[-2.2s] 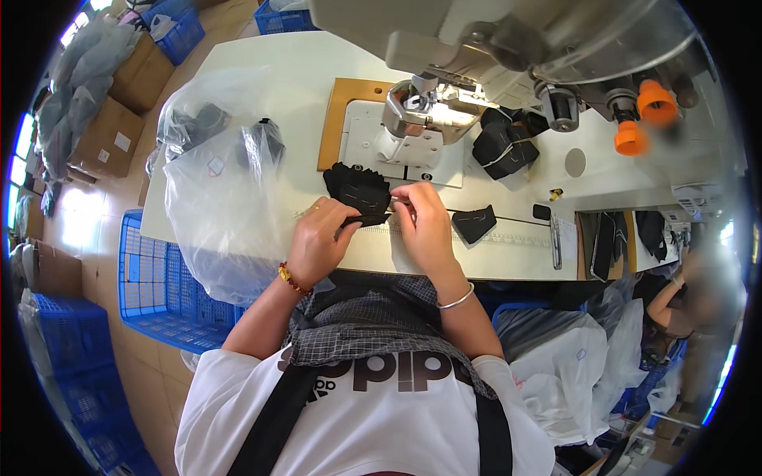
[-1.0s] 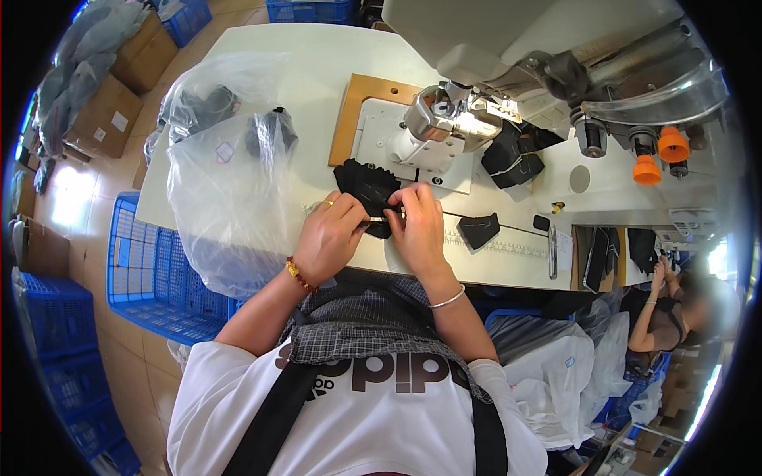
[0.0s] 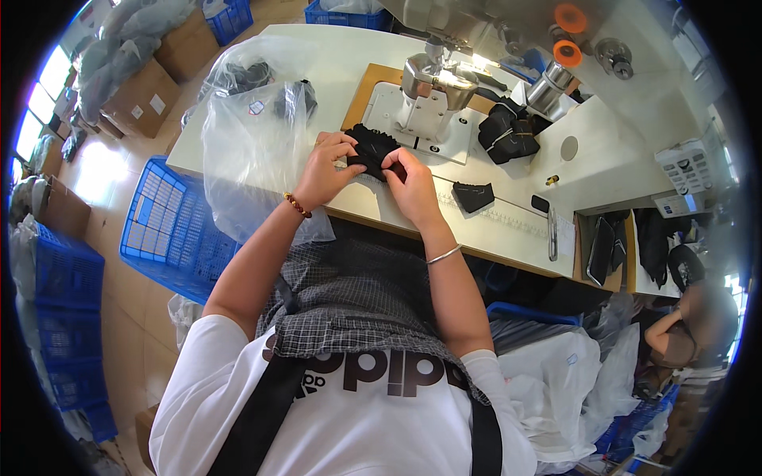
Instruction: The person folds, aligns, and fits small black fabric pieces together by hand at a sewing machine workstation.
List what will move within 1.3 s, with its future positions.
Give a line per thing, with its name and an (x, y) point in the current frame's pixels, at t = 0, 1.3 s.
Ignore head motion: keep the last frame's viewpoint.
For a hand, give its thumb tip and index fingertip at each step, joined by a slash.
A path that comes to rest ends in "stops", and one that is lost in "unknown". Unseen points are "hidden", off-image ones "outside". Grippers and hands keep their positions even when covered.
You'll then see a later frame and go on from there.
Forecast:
small black fabric pieces: (373, 164) (368, 179)
left hand: (360, 171)/(351, 160) (362, 187)/(355, 175)

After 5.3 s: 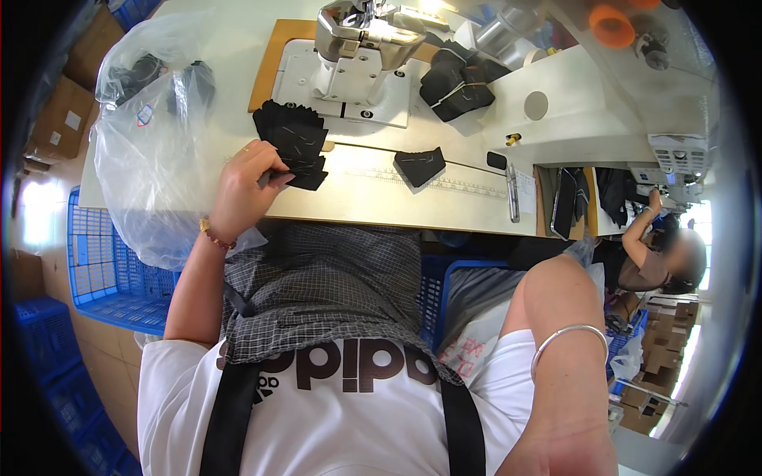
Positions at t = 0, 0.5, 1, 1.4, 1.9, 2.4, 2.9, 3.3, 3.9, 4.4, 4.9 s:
small black fabric pieces: (292, 174) (294, 175) (295, 174) (299, 168) (325, 188) (343, 190) (346, 191) (345, 198) (418, 154) (412, 164) hidden
left hand: (287, 177)/(277, 170) (288, 177)/(277, 170) (290, 177)/(281, 169) (287, 184)/(283, 173) (296, 200)/(309, 191) (318, 206)/(328, 190) (336, 205)/(342, 179) (335, 201)/(338, 191) (405, 160)/(412, 148) (377, 156)/(383, 143) (260, 169)/(262, 154)

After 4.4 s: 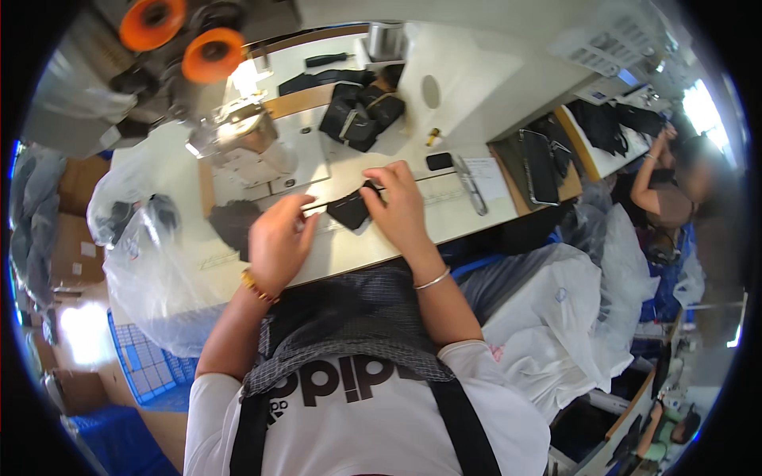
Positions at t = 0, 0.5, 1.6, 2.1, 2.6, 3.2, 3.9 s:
neat stack of black fabric pieces: (351, 211) (351, 211) (351, 211) (351, 211) (357, 204) (352, 215) (317, 240)
small black fabric pieces: (246, 254) (246, 254) (275, 254) (355, 201) hidden hidden hidden
left hand: (312, 215)/(311, 201) (232, 259)/(227, 247) (291, 261)/(278, 248) (346, 208)/(334, 204) (355, 219)/(349, 191) (344, 230)/(344, 208) (318, 253)/(311, 220)
right hand: (367, 191)/(370, 177) (292, 263)/(285, 248) (306, 260)/(301, 230) (374, 197)/(371, 176) (366, 205)/(373, 176) (355, 225)/(360, 202) (334, 249)/(330, 226)

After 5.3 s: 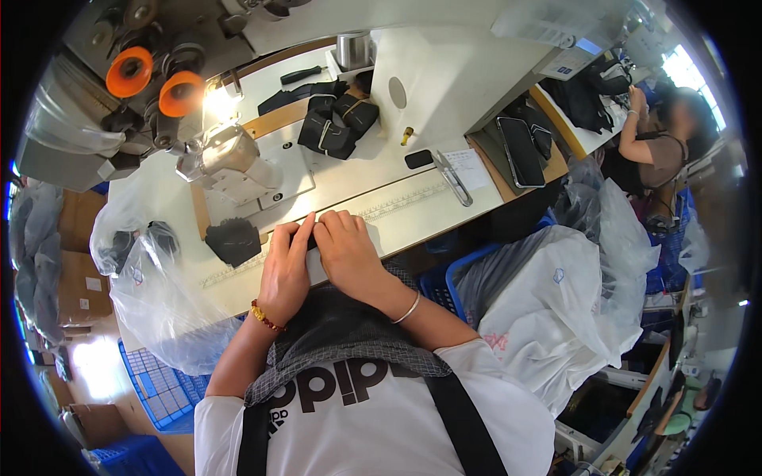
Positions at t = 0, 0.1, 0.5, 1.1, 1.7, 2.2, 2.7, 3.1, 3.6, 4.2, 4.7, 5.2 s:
neat stack of black fabric pieces: (310, 240) (311, 240) (310, 243) (306, 280) (282, 285) (260, 266) (267, 269) stops
left hand: (299, 249)/(311, 215) (299, 250)/(310, 216) (305, 258)/(308, 217) (317, 292)/(301, 241) (313, 299)/(292, 251) (277, 271)/(290, 244) (295, 281)/(290, 248) (296, 282)/(289, 246) (292, 281)/(287, 241) stops
right hand: (323, 245)/(319, 232) (323, 244)/(321, 233) (324, 248)/(321, 237) (314, 283)/(312, 260) (293, 286)/(292, 268) (281, 258)/(275, 255) (285, 272)/(283, 265) (286, 270)/(285, 263) (290, 264)/(286, 257) (282, 274)/(285, 263) (289, 269)/(289, 260) (287, 271)/(289, 262)

